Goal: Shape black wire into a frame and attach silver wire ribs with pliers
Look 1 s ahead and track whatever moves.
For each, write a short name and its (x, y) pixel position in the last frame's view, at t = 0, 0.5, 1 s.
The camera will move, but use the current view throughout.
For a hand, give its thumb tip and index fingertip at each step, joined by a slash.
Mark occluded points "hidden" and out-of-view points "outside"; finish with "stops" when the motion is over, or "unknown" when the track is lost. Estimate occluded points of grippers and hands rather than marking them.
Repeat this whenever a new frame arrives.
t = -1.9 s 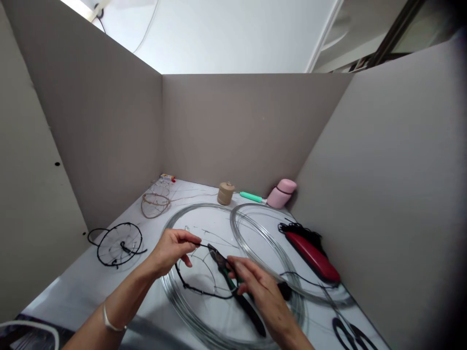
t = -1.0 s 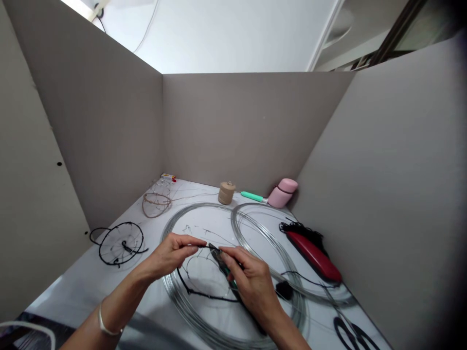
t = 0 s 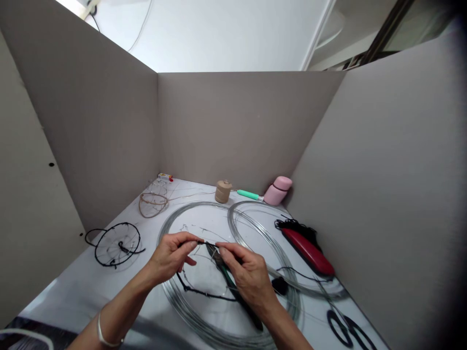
black wire frame with silver ribs: (206, 272) (204, 264) (196, 242)
green-handled pliers: (227, 274) (227, 274) (223, 265)
left hand: (198, 242)/(205, 242) (196, 238)/(199, 240) (183, 224)/(184, 225)
right hand: (221, 247)/(214, 246) (233, 241)/(228, 230) (234, 287)/(235, 290)

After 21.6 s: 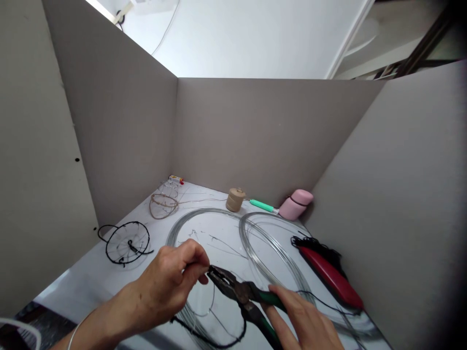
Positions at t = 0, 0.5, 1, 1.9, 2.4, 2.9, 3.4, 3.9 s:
black wire frame with silver ribs: (209, 310) (209, 294) (206, 278) (222, 309) (227, 315) (215, 295) (219, 287) (212, 285)
left hand: (203, 262)/(205, 271) (202, 249)/(199, 249) (199, 235)/(194, 233) (228, 252)/(224, 247) (233, 260)/(227, 256) (215, 265)/(216, 271) (213, 256)/(208, 265) (205, 259)/(201, 269)

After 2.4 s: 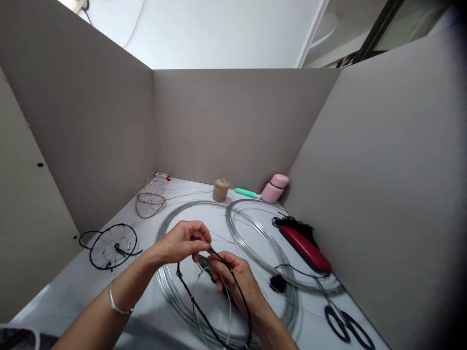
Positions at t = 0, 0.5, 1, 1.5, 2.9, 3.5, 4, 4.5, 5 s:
black wire frame with silver ribs: (213, 297) (203, 281) (206, 273) (200, 273) (186, 240) (191, 249) (188, 255) (186, 256) (194, 264)
left hand: (216, 246)/(210, 244) (201, 254)/(203, 259) (199, 245)/(195, 255) (193, 250)/(190, 259) (188, 280)/(181, 248) (161, 232)/(162, 221) (178, 255)/(178, 252) (172, 259)/(172, 256) (176, 271)/(181, 274)
right hand: (209, 258)/(207, 262) (206, 253)/(205, 253) (207, 249)/(207, 250) (215, 245)/(210, 244) (197, 223)/(193, 224) (199, 230)/(196, 230) (202, 223)/(197, 215) (215, 256)/(209, 263) (221, 255)/(220, 271)

